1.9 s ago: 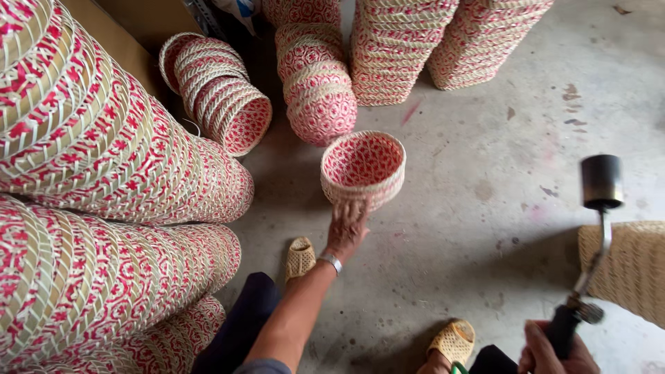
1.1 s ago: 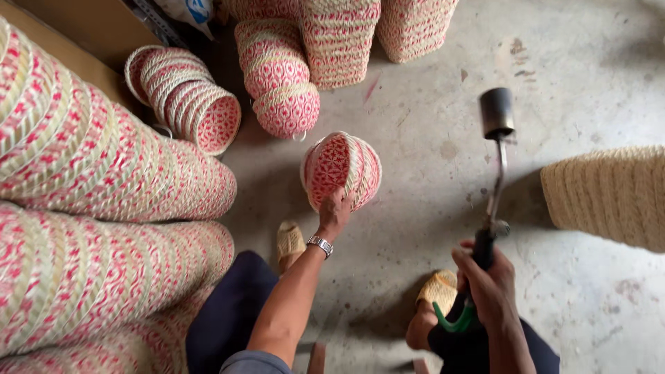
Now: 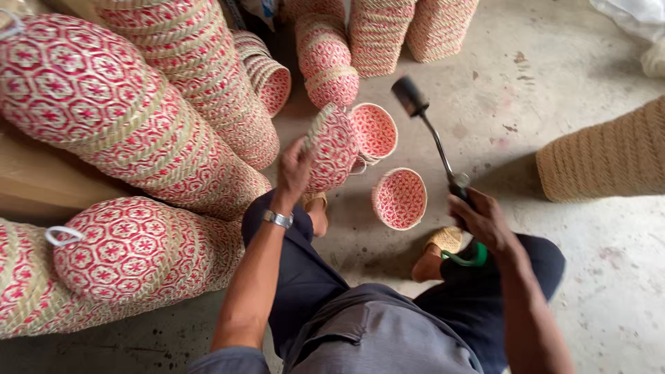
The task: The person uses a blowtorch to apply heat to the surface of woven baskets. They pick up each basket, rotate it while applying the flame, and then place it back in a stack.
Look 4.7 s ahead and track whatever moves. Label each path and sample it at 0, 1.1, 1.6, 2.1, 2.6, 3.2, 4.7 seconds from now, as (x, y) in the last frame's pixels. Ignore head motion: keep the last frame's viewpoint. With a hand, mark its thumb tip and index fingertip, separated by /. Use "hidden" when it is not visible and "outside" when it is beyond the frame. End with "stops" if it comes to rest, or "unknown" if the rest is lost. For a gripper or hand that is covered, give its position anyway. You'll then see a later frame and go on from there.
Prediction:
gas blowtorch: (442, 154) (408, 181) (422, 181) (431, 159) (401, 186) (427, 180) (429, 151)
red patterned woven basket: (332, 149) (277, 125) (283, 111) (298, 137) (303, 127) (295, 118) (289, 115)
left hand: (313, 145)/(317, 149) (214, 146)/(232, 127) (219, 133)/(236, 113) (246, 119)/(252, 139) (260, 136)/(271, 126) (237, 129)/(249, 124) (303, 166)/(305, 150)
right hand: (454, 197)/(455, 208) (451, 225)/(458, 238) (466, 223)/(476, 246) (474, 198)/(481, 225) (442, 218)/(452, 224) (471, 211)/(481, 237) (471, 191)/(484, 214)

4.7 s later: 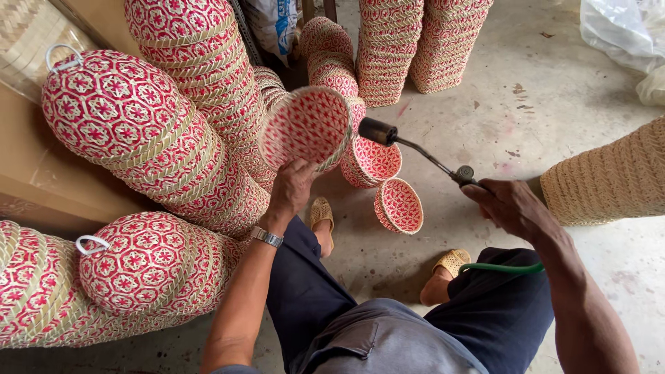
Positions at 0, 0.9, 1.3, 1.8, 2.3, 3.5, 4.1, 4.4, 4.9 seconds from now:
gas blowtorch: (428, 157) (416, 125) (405, 134) (431, 171) (428, 122) (367, 195) (367, 190) (375, 185) (392, 184)
red patterned woven basket: (306, 130) (336, 144) (340, 149) (328, 145) (368, 168) (326, 163) (311, 158) (302, 154) (298, 151)
left hand: (318, 173)/(319, 160) (328, 205)/(334, 196) (334, 203)/(335, 202) (337, 204)/(339, 194) (398, 226)/(394, 197) (311, 208)/(307, 192) (308, 204)/(295, 191) (302, 200)/(286, 187) (299, 197)/(284, 186)
right hand: (466, 189)/(480, 210) (451, 156)/(468, 176) (434, 167)/(447, 175) (470, 210)/(479, 229) (415, 172)/(424, 176) (395, 223)/(402, 220) (393, 222)/(398, 215) (405, 224)/(410, 221) (425, 220)/(430, 218)

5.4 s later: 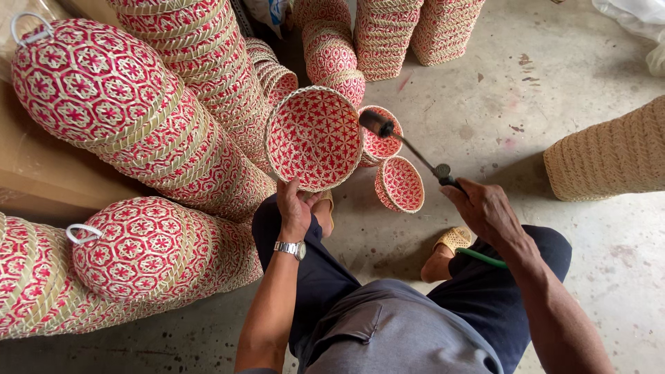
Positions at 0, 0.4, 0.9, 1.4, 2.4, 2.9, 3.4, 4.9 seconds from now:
gas blowtorch: (417, 154) (420, 164) (388, 176) (403, 152) (425, 150) (449, 162) (459, 159) (444, 139)
red patterned woven basket: (314, 138) (322, 140) (354, 142) (354, 140) (355, 148) (321, 137) (326, 165) (43, 214)
left hand: (297, 178)/(291, 166) (298, 175)/(292, 162) (322, 171)/(326, 164) (325, 169)/(330, 162) (315, 158)/(311, 165) (282, 109)/(283, 94) (288, 121)/(293, 116) (27, 277)/outside
right hand: (445, 190)/(452, 193) (449, 196)/(455, 200) (417, 199)/(426, 200) (425, 192)/(437, 196) (455, 192)/(460, 189) (497, 197)/(505, 228) (508, 194)/(515, 224) (478, 181)/(479, 198)

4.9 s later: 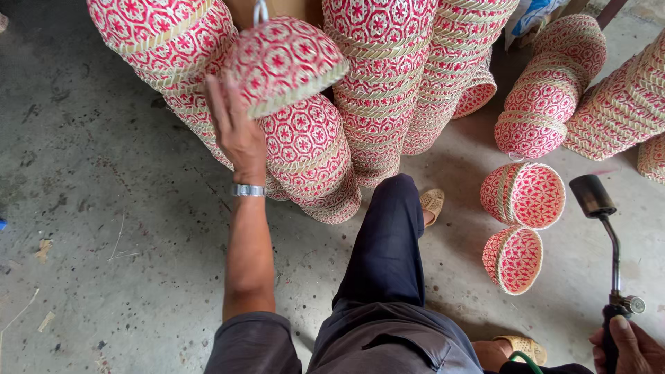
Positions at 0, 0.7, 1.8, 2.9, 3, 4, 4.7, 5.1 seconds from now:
gas blowtorch: (615, 255) (591, 260) (416, 135) (420, 177) (424, 175) hidden hidden outside
red patterned woven basket: (283, 66) (298, 114) (302, 133) (292, 134) stops
red patterned woven basket: (513, 260) (513, 260) (513, 260) (513, 260) (513, 260) (513, 260) (513, 260) (504, 245)
left hand: (241, 101)/(226, 77) (287, 160)/(291, 135) (290, 140)/(250, 124) (272, 168)/(240, 156) (272, 176)/(246, 168) (334, 208)/(334, 204) (470, 233)/(469, 217) (483, 267)/(498, 259)
right hand: (618, 321)/(599, 335) (596, 321)/(584, 333) (457, 162)/(467, 183) (473, 198)/(479, 204) (477, 196)/(481, 199) (418, 111)/(423, 102) outside (660, 265)/outside

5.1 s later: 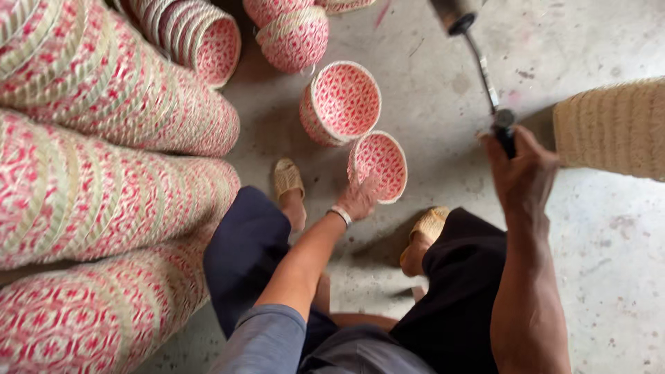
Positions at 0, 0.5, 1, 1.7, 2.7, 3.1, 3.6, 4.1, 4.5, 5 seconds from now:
gas blowtorch: (484, 75) (460, 90) (480, 156) (441, 267) (461, 267) (439, 276) (398, 286) (376, 300) (405, 277) (452, 248)
red patterned woven basket: (377, 167) (359, 204) (313, 150) (249, 168) (228, 256) (232, 259) (257, 238) (235, 204) (231, 167) (213, 282)
left hand: (377, 200)/(383, 182) (370, 214)/(368, 215) (259, 156)/(273, 155) (189, 187)/(207, 161) (136, 229)/(164, 235) (169, 228)/(190, 234) (225, 228)/(247, 217) (206, 201)/(216, 179) (180, 185)/(192, 166) (174, 258)/(191, 245)
right hand: (486, 136)/(499, 134) (472, 150)/(490, 144) (520, 236)/(523, 237) (478, 347)/(483, 335) (507, 342)/(505, 334) (492, 350)/(495, 327) (448, 354)/(455, 330) (427, 369)/(435, 345) (453, 347)/(454, 332) (495, 329)/(492, 313)

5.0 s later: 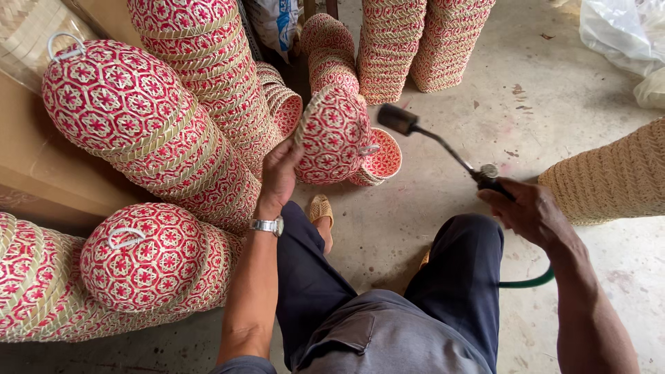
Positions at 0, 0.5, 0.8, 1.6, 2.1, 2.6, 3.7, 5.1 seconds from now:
gas blowtorch: (451, 152) (432, 158) (435, 157) (441, 108) (425, 117) (405, 148) (375, 181) (416, 159)
red patterned woven basket: (331, 135) (296, 110) (304, 108) (375, 153) (398, 191) (369, 171) (319, 141) (343, 152)
left hand: (298, 149)/(305, 148) (318, 163)/(320, 154) (320, 170)/(323, 157) (386, 217)/(390, 204) (358, 170)/(338, 140) (327, 186)/(330, 188) (314, 185)/(300, 174) (323, 187)/(321, 178)
right hand: (484, 197)/(484, 200) (468, 201)/(471, 194) (471, 199)/(474, 192) (434, 165)/(453, 166) (444, 169)/(455, 163) (437, 185)/(443, 187) (403, 210)/(412, 208) (443, 193)/(451, 200)

